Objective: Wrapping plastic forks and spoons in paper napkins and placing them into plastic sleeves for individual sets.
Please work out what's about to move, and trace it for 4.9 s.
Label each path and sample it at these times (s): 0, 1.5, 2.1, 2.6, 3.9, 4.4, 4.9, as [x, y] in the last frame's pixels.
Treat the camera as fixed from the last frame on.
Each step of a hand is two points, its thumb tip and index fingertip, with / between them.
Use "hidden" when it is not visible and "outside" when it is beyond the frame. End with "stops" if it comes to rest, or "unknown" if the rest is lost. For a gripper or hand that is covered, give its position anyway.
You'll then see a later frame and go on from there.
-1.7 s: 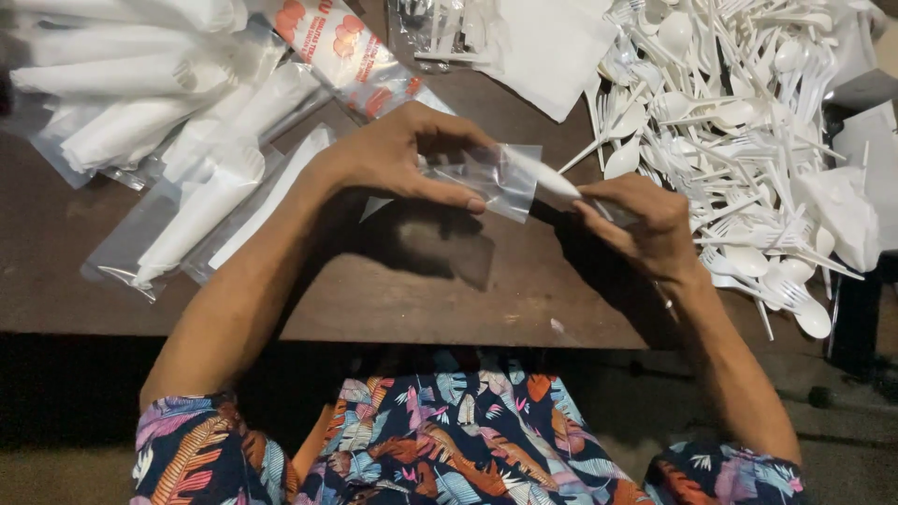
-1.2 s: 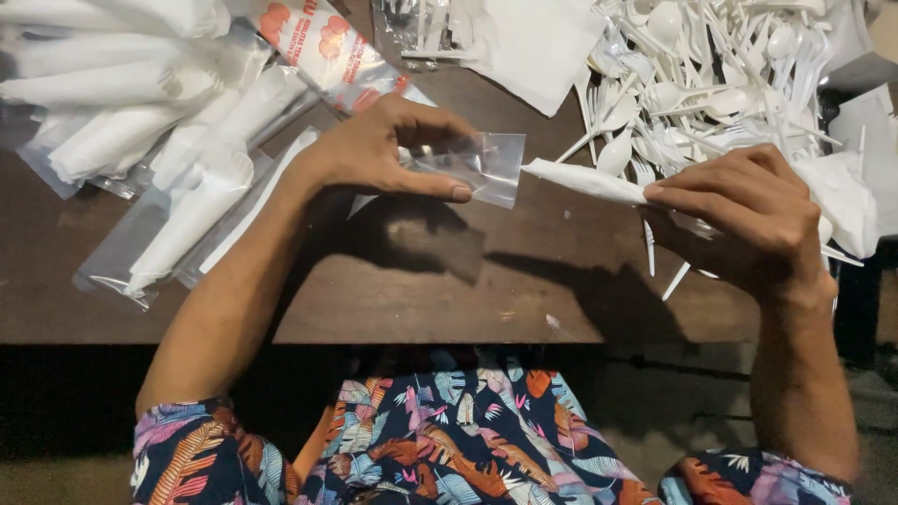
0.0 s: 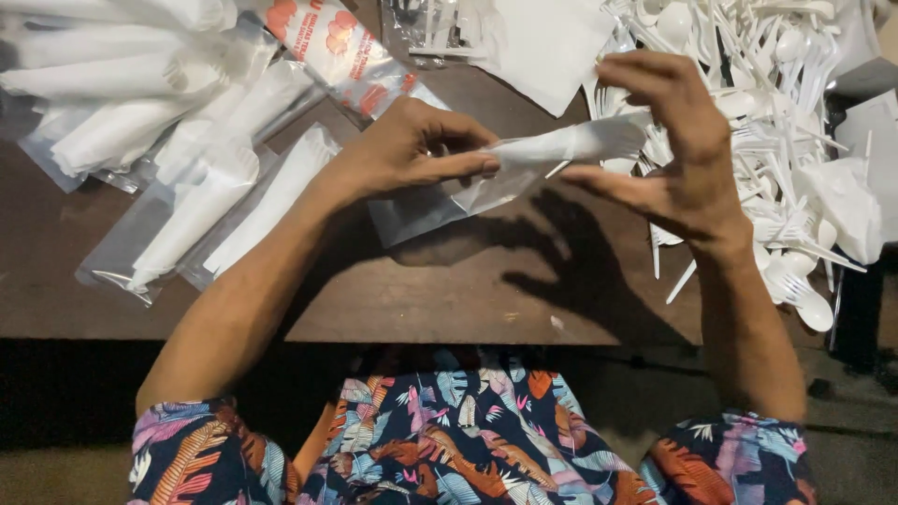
clear plastic sleeve: [456, 194] [459, 182] [454, 178] [459, 165] [382, 128] [428, 163] [422, 152]
napkin-wrapped cutlery roll: [561, 146] [472, 179] [457, 182] [462, 171] [390, 133] [433, 168] [430, 158]
paper-wrapped toothpick: hidden hidden hidden hidden [535, 35] [483, 82] [610, 69]
left hand: [493, 169]/[507, 157] [497, 162]/[508, 123] [499, 138]/[502, 111] [492, 167]/[495, 131] [422, 122]/[428, 81] [458, 170]/[469, 133] [452, 162]/[464, 123]
right hand: [561, 174]/[603, 72] [539, 137]/[542, 119] [526, 143]/[528, 129] [528, 136]/[530, 126] [564, 40]/[567, 18] [498, 99]/[513, 71] [644, 74]/[688, 23]

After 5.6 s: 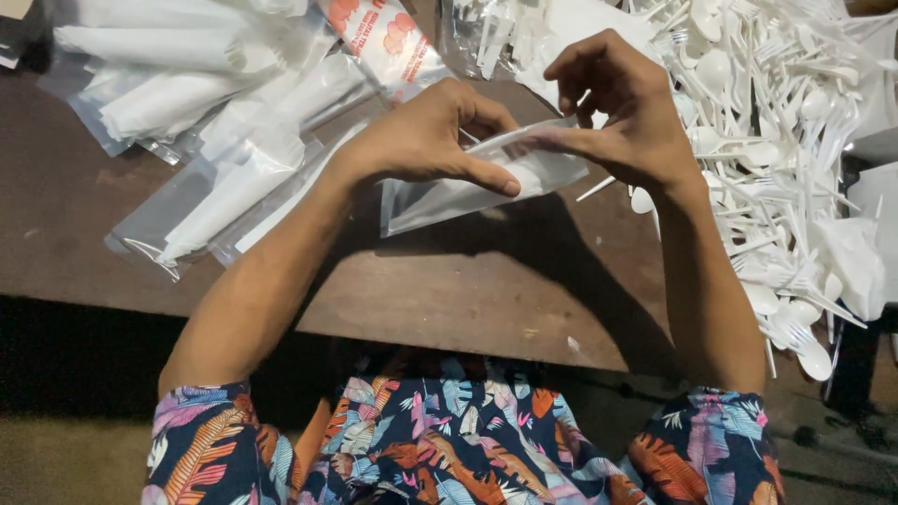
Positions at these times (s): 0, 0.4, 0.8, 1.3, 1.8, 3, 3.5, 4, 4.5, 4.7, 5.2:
clear plastic sleeve: [484, 180] [488, 185] [491, 191] [497, 164] [525, 131] [466, 33] outside outside outside stops
napkin-wrapped cutlery roll: [487, 189] [490, 193] [494, 199] [501, 170] [520, 138] [469, 39] outside outside outside stops
white paper napkin: [589, 25] [589, 25] [589, 25] [589, 25] [589, 25] [589, 25] [589, 25] [589, 25] [589, 25] [589, 25] [634, 58]
left hand: [515, 190]/[525, 163] [518, 195]/[527, 169] [524, 197]/[533, 175] [529, 168]/[529, 134] [498, 125]/[497, 102] [478, 38]/[471, 54] outside outside [496, 110]/[487, 90] stops
right hand: [531, 142]/[556, 76] [532, 150]/[530, 111] [548, 150]/[541, 109] [578, 136]/[562, 74] [595, 139]/[601, 118] [544, 144]/[554, 130] [551, 146]/[556, 130] [538, 147]/[544, 133] [639, 67]/[655, 43] [639, 65]/[656, 33] [654, 43]/[653, 41]

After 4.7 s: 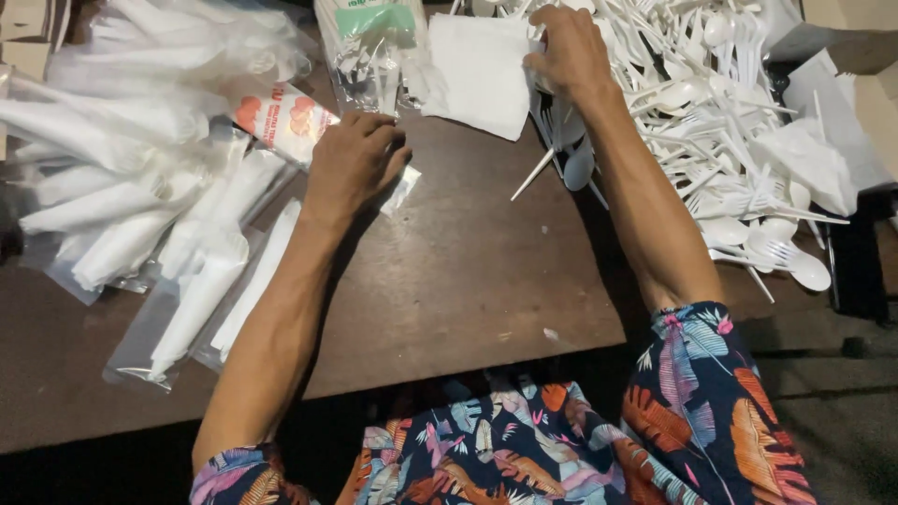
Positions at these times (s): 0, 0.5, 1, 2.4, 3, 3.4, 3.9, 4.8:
white paper napkin: [478, 73] [480, 77] [471, 158] [460, 254] stops
left hand: [407, 152]/[397, 140] [410, 148]/[394, 141] [451, 208]/[417, 102] [444, 213]/[428, 214] [438, 209]/[429, 201] [437, 209]/[430, 205] [440, 206]/[431, 202] [444, 201]/[435, 200]
right hand: [530, 62]/[534, 29] [529, 42]/[528, 41] [524, 150]/[520, 127] [652, 113]/[638, 87] [671, 94]/[664, 73] [717, 68]/[723, 54] [680, 56]/[685, 53] [688, 79]/[683, 69]

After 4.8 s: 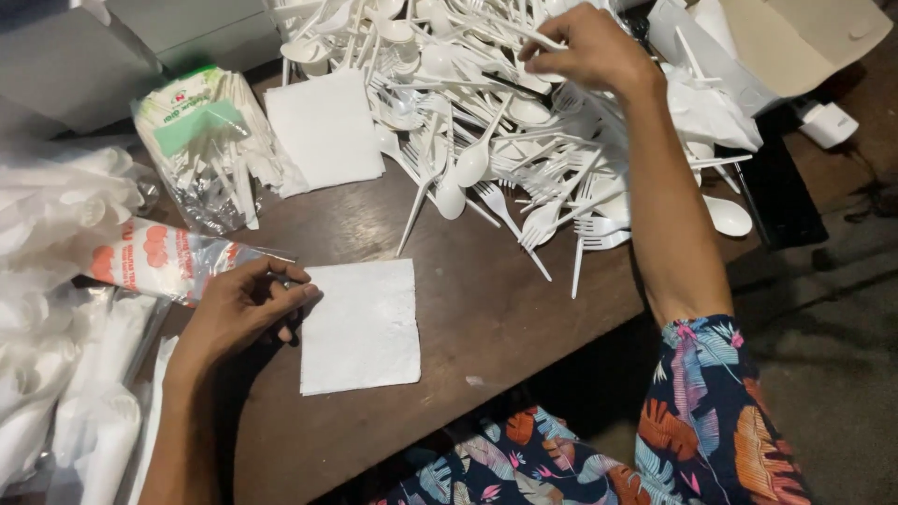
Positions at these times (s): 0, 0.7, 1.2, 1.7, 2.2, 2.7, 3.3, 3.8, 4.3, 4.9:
white plastic spoon: hidden hidden [549, 12] [576, 2] outside [291, 192] [375, 158] [314, 219] [331, 248] [361, 319]
white plastic fork: hidden hidden hidden hidden [614, 27] [265, 273] [189, 275] [186, 270] [197, 276] [254, 269]
left hand: [313, 289]/[307, 289] [313, 288]/[306, 285] [314, 290]/[306, 288] [310, 305]/[304, 292] [299, 278]/[281, 259] [280, 292]/[306, 280] [267, 285]/[240, 269] [257, 290]/[221, 308] [261, 307]/[206, 324] [306, 304]/[249, 300]
right hand: [527, 71]/[520, 61] [525, 77]/[526, 34] [534, 36]/[537, 22] [546, 36]/[559, 20] [453, 36]/[478, 26] [255, 249]/[252, 219] [339, 204]/[334, 191] [331, 206]/[338, 181] [358, 243]/[341, 234] [374, 315]/[359, 304]

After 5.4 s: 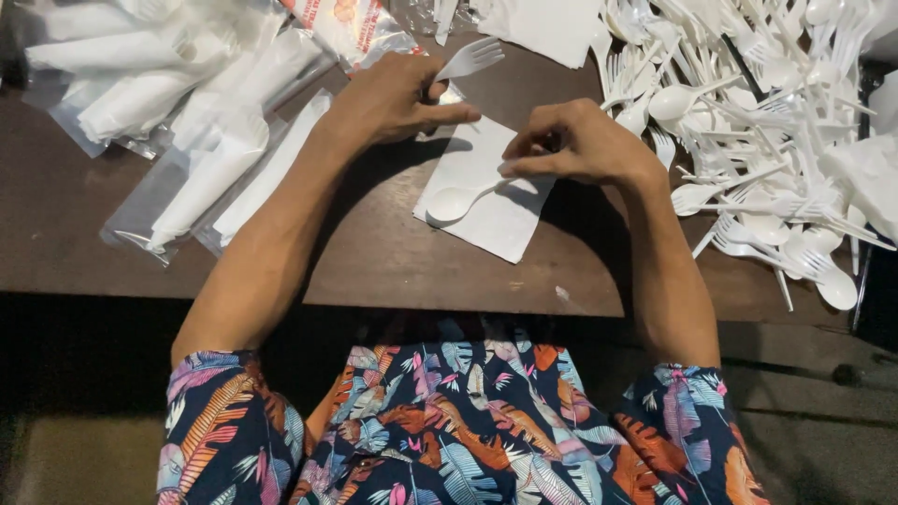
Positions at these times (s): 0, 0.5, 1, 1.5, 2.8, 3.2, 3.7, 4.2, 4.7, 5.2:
white paper napkin: [487, 188] [487, 188] [487, 188] [487, 188] [493, 187] [491, 185] [501, 173] [511, 159] [514, 162] [506, 181]
white plastic spoon: [483, 191] [487, 191] [487, 191] [487, 191] [487, 191] [487, 191] [487, 191] [505, 164] [508, 166] hidden
white plastic fork: [446, 73] [510, 74] [491, 90] [469, 188] [480, 186] [490, 179] [490, 179] [504, 159] [508, 160] hidden
left hand: [473, 111]/[421, 100] [502, 96]/[506, 104] [479, 74]/[470, 69] [461, 81]/[453, 85] [485, 125]/[475, 115] [495, 114]/[492, 101] [500, 145]/[483, 97] [480, 174]/[479, 151] [481, 170]/[477, 159] [478, 168]/[475, 159]
right hand: [508, 172]/[509, 160] [531, 77]/[534, 63] [502, 107]/[507, 80] [518, 162]/[513, 146] [516, 175]/[509, 147] [509, 141]/[512, 82] [516, 125]/[513, 112] [537, 115]/[534, 101] [539, 107]/[540, 102] [535, 185]/[529, 173]

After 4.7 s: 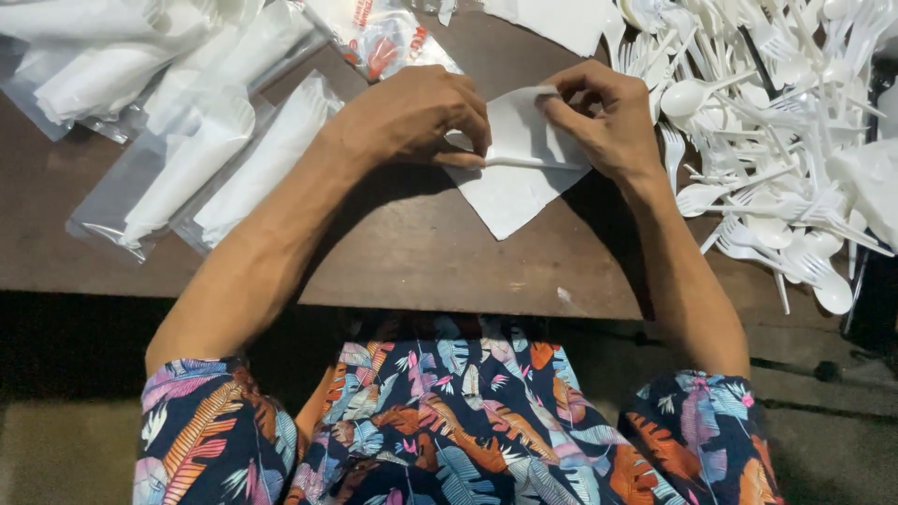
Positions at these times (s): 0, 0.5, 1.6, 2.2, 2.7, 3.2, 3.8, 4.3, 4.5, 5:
white paper napkin: [516, 161] [507, 181] [509, 191] [519, 187] [511, 175] [508, 173] [520, 194] [521, 194] [521, 195] [504, 190]
left hand: [480, 168]/[476, 155] [478, 165]/[475, 155] [495, 184]/[514, 145] [496, 171]/[508, 151] [514, 154]/[519, 124] [535, 141]/[556, 60] [522, 178]/[529, 172] [501, 198]/[510, 190] [494, 199]/[507, 190] [517, 144]/[515, 129]
right hand: [544, 102]/[545, 97] [537, 187]/[531, 173] [529, 194]/[526, 175] [572, 176]/[587, 153] [567, 177]/[573, 147] [568, 170]/[569, 156] [572, 171]/[572, 159] [572, 178]/[578, 173] [569, 173]/[578, 161] [543, 176]/[550, 159]

